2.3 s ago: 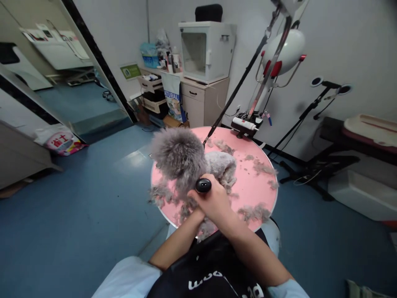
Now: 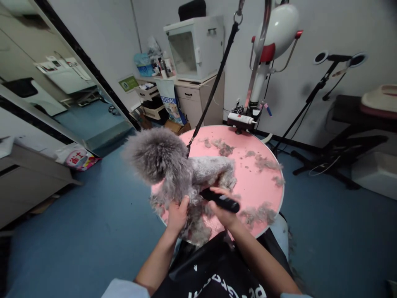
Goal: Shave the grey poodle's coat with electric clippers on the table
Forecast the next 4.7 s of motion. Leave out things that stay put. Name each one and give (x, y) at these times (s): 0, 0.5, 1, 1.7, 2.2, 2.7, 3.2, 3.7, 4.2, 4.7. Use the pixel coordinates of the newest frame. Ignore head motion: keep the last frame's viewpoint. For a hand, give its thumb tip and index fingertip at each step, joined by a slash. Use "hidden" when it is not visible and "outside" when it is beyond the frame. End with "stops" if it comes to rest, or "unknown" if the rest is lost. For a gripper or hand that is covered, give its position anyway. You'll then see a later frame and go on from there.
black and white electric clippers: (220, 199) (225, 192) (212, 190) (211, 195) (217, 200) (217, 193) (211, 199) (210, 203) (210, 207) (219, 214)
grey poodle: (184, 171) (184, 172) (183, 172) (182, 172) (184, 173) (183, 173) (182, 175) (186, 178) (184, 180) (183, 182)
right hand: (213, 196)/(214, 188) (214, 195)/(218, 187) (209, 194)/(210, 186) (208, 205)/(205, 191) (211, 208)/(210, 194) (214, 201)/(212, 191) (211, 205)/(210, 196) unknown

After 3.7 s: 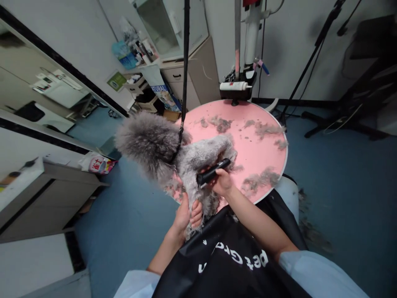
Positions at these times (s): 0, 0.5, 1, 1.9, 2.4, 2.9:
black and white electric clippers: (210, 178) (211, 181) (216, 185) (202, 205) (198, 209) (189, 209)
grey poodle: (181, 159) (179, 161) (177, 162) (173, 164) stops
left hand: (186, 189)/(192, 209) (189, 200)/(196, 219) (193, 179)/(190, 195) (174, 184)/(179, 201) (168, 186)/(165, 205) (174, 193)/(166, 210)

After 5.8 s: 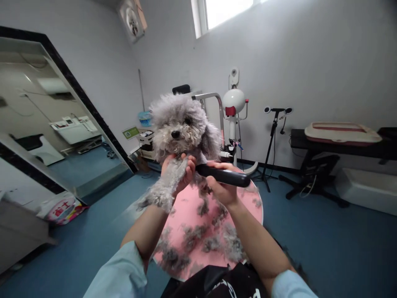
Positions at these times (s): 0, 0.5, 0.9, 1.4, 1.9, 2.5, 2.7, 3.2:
black and white electric clippers: (225, 187) (206, 182) (198, 194) (215, 187) (216, 165) (209, 177) (219, 178) (203, 193)
grey poodle: (187, 155) (182, 149) (182, 145) (177, 145) (173, 145) (174, 149) (173, 150) (177, 151)
left hand: (177, 155)/(181, 157) (172, 147)/(179, 146) (172, 144)/(180, 143) (169, 146)/(176, 147) (164, 146)/(168, 152) (162, 143)/(163, 156) (162, 145)/(163, 156) (163, 148)/(165, 160)

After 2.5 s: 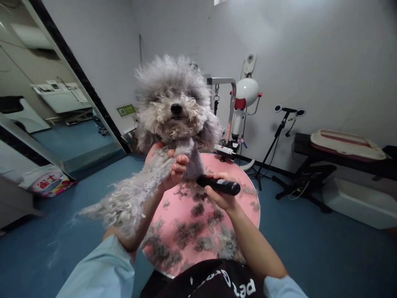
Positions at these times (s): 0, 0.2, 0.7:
black and white electric clippers: (218, 184) (231, 187) (209, 201)
right hand: (209, 183)/(217, 176) (214, 189)/(224, 183) (199, 202)/(208, 192)

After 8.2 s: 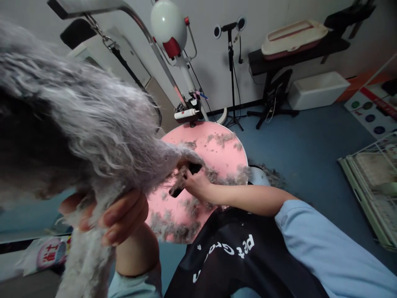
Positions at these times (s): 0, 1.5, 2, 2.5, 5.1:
black and white electric clippers: (184, 180) (231, 160) (208, 171) (200, 166) (205, 178)
grey poodle: (115, 145) (158, 176) (159, 171) (149, 166) (155, 166)
left hand: (42, 199)/(89, 217) (195, 157)/(198, 158) (200, 149)/(198, 153) (196, 147)/(198, 148) (199, 144)/(199, 143)
right hand: (188, 182)/(182, 178) (227, 163)/(228, 157) (205, 174)/(199, 166) (197, 173)/(192, 164) (208, 180)/(199, 176)

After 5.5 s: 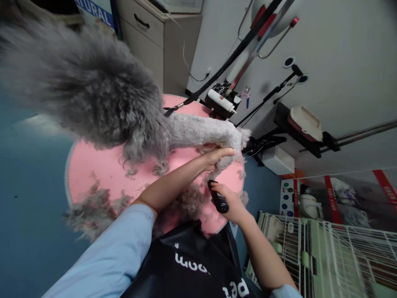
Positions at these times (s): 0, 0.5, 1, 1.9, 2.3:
black and white electric clippers: (218, 196) (217, 205) (248, 203) (210, 204) (212, 190)
grey poodle: (155, 126) (155, 125) (169, 127) (167, 139) (157, 149)
pile of grey fur clippings: (190, 201) (190, 201) (168, 223) hidden hidden
left hand: (235, 151)/(232, 152) (226, 147)/(226, 154) (156, 231)/(166, 221) (156, 171)/(159, 186) (145, 190)/(148, 200)
right hand: (217, 202)/(212, 191) (222, 200)/(219, 197) (255, 202)/(247, 198) (207, 211)/(204, 197) (200, 192)/(207, 180)

